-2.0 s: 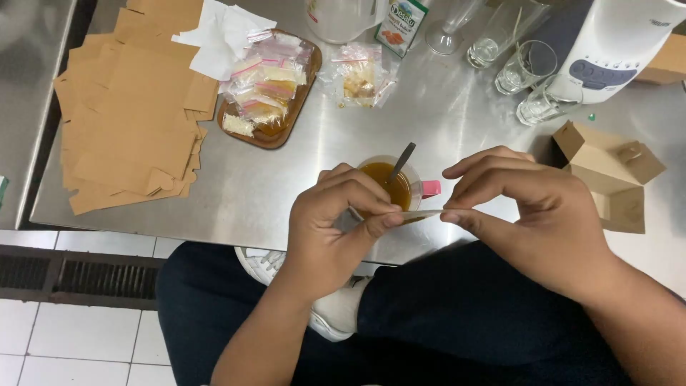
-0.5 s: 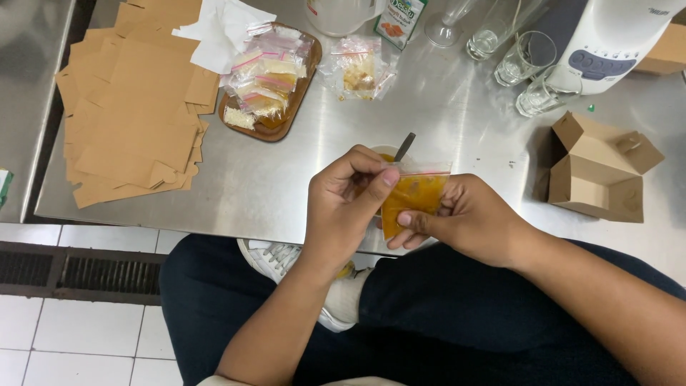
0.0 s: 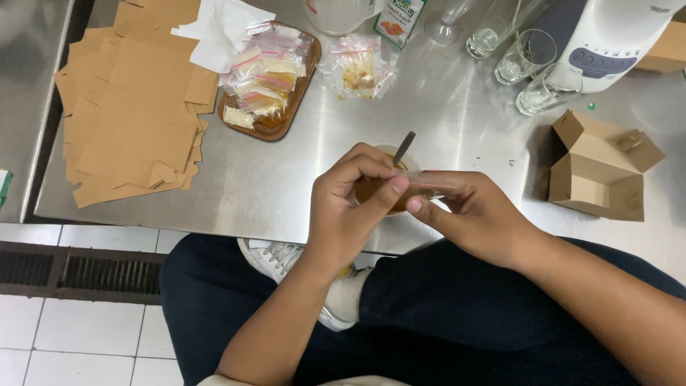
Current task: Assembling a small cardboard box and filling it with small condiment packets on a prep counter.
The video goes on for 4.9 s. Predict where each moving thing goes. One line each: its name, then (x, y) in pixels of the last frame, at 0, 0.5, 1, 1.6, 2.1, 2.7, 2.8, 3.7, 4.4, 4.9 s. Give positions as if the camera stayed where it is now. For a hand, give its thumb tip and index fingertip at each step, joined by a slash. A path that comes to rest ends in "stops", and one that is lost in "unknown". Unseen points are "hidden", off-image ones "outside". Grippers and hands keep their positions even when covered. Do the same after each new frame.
zip bag of orange sauce: (413, 190) (399, 195) (420, 203) (434, 194) (410, 186) (412, 203) (412, 206) (391, 189) (309, 162) (323, 151)
measuring cup with pink handle and spoon: (381, 177) (381, 177) (381, 177) (381, 177) (381, 177) (381, 177) (381, 177) (381, 177) (392, 169) (433, 100)
left hand: (406, 177)/(400, 184) (380, 165)/(377, 170) (410, 187)/(402, 191) (411, 181)/(406, 187) (416, 185)/(409, 174) (414, 203)/(404, 205) (412, 206)/(403, 205) (368, 178)/(366, 175) (261, 136)/(270, 135) (289, 124)/(296, 127)
right hand: (398, 203)/(382, 183) (411, 200)/(398, 195) (395, 240)/(384, 207) (403, 211)/(399, 228) (426, 181)/(409, 182) (423, 207)/(416, 205) (424, 208)/(418, 208) (448, 182)/(439, 155) (436, 162)/(425, 170) (480, 100)/(472, 109)

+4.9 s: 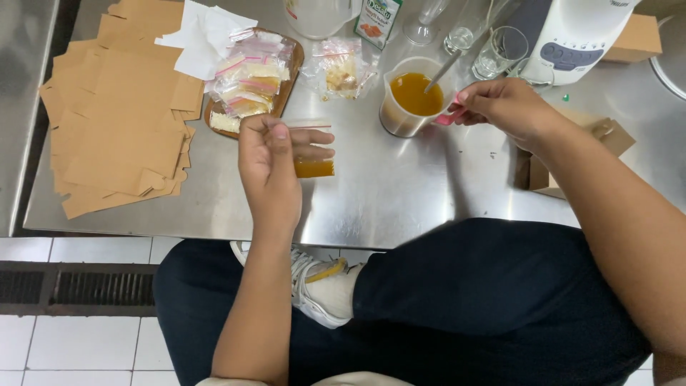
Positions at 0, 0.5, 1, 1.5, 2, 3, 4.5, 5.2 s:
zip bag of orange sauce: (309, 151) (327, 146) (327, 145) stops
measuring cup with pink handle and spoon: (414, 99) (422, 61) stops
small hinged cardboard box: (584, 150) (584, 150) (584, 150) (580, 160) (503, 171) (421, 195) (385, 209) (391, 203)
left hand: (274, 127)/(282, 129) (307, 126)/(311, 132) (313, 130)/(311, 131) (311, 127)/(307, 129) (312, 131)/(304, 126) (450, 211)/(433, 168) (408, 170)/(411, 161) (427, 176)/(420, 169)
right hand: (460, 97)/(453, 106) (467, 58)/(458, 67) (615, 26)/(601, 31) (609, 177)/(615, 174) (538, 185)/(541, 174) (460, 158)/(457, 151) (433, 177)/(430, 163) (440, 192)/(436, 173)

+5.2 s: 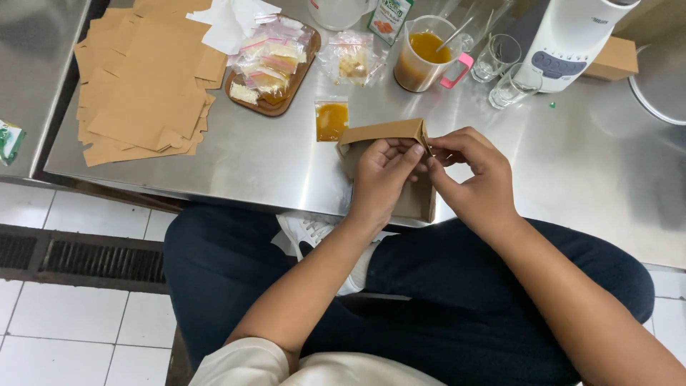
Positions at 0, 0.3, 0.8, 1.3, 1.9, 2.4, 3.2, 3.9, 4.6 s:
small hinged cardboard box: (388, 168) (388, 170) (384, 172) (396, 174) (422, 191) (413, 216) (411, 158) stops
white paper liner: hidden hidden hidden hidden hidden hidden hidden (220, 0) (391, 128)
left hand: (421, 146)/(415, 143) (429, 153)/(424, 151) (421, 154)/(420, 153) (432, 157)/(437, 139) (382, 150)/(380, 155) (383, 165)/(391, 143) (298, 162)/(295, 153) outside/(226, 3) (386, 135)/(388, 116)
right hand: (431, 159)/(429, 140) (432, 156)/(428, 147) (430, 161)/(424, 155) (446, 148)/(450, 140) (465, 149)/(464, 149) (460, 198)/(455, 206) (460, 114)/(456, 144) (468, 164)/(470, 175) (513, 154)/(504, 155)

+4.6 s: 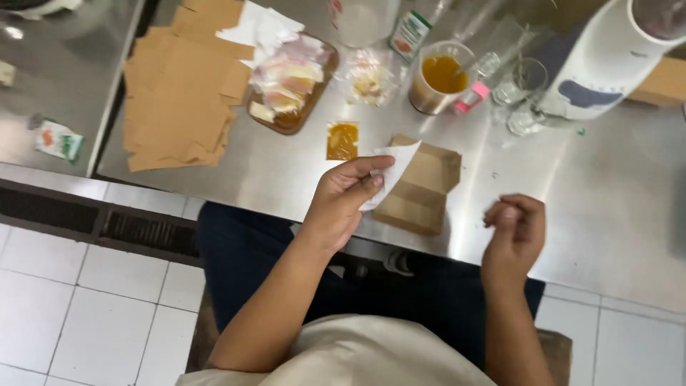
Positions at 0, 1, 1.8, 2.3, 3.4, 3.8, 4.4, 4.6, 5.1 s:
small hinged cardboard box: (417, 186) (415, 192) (419, 194) (418, 195) stops
white paper liner: (390, 172) (399, 221) (408, 220) (398, 220) (408, 219) (408, 217) (403, 219) (408, 226) (408, 226)
left hand: (384, 178)/(388, 159) (387, 206)/(386, 186) (398, 239)/(392, 202) (399, 245)/(394, 217) (391, 236)/(396, 216) (392, 237)/(398, 214) (396, 238)/(399, 213) (400, 253)/(393, 197) (363, 157)/(334, 119)
right hand: (511, 204)/(504, 201) (414, 219)/(407, 213) (418, 215)/(425, 204) (413, 215)/(422, 203) (388, 245)/(402, 231) (381, 237)/(405, 221) (393, 241)/(406, 220) (465, 231)/(465, 222) (478, 239)/(477, 232)

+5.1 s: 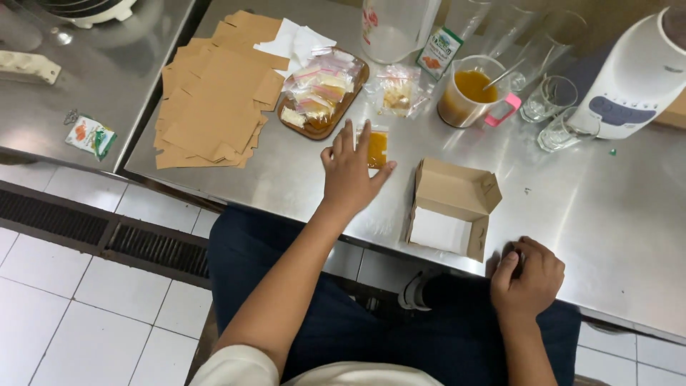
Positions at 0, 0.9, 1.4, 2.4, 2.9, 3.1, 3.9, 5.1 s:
zip bag of orange sauce: (374, 147) (374, 143) (381, 146) (373, 155) (397, 187) (428, 231) (431, 236) (434, 219)
left hand: (395, 161)/(368, 122) (405, 177)/(388, 133) (407, 172)/(384, 125) (372, 147)/(363, 114) (406, 197)/(403, 148) (432, 233)/(429, 174) (433, 229)/(442, 209) (417, 256)/(436, 199)
right hand: (516, 254)/(514, 247) (511, 254)/(513, 245) (513, 254)/(512, 245) (510, 248)/(512, 247) (449, 236)/(466, 218) (406, 241)/(403, 236) (429, 239)/(431, 214) (448, 221)/(439, 217)

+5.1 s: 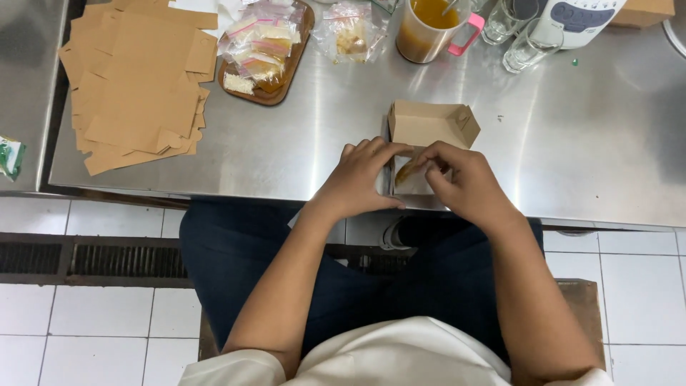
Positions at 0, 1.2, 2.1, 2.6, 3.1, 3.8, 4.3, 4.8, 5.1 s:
zip bag of grated cheese: (238, 84) (238, 84) (238, 84) (238, 84) (238, 84) (238, 84) (234, 79) (219, 83) (286, 85)
left hand: (404, 211)/(412, 148) (415, 199)/(416, 127) (419, 197)/(417, 127) (415, 197)/(412, 121) (423, 200)/(413, 120) (408, 214)/(404, 123) (238, 84)/(214, 52) (222, 84)/(190, 65) (293, 102)/(256, 69)
right hand: (429, 168)/(418, 166) (424, 166)/(423, 144) (425, 167)/(422, 144) (418, 168)/(413, 147) (425, 168)/(425, 159) (431, 167)/(433, 165) (543, 158)/(546, 152) (538, 158)/(543, 152) (530, 158)/(535, 152)

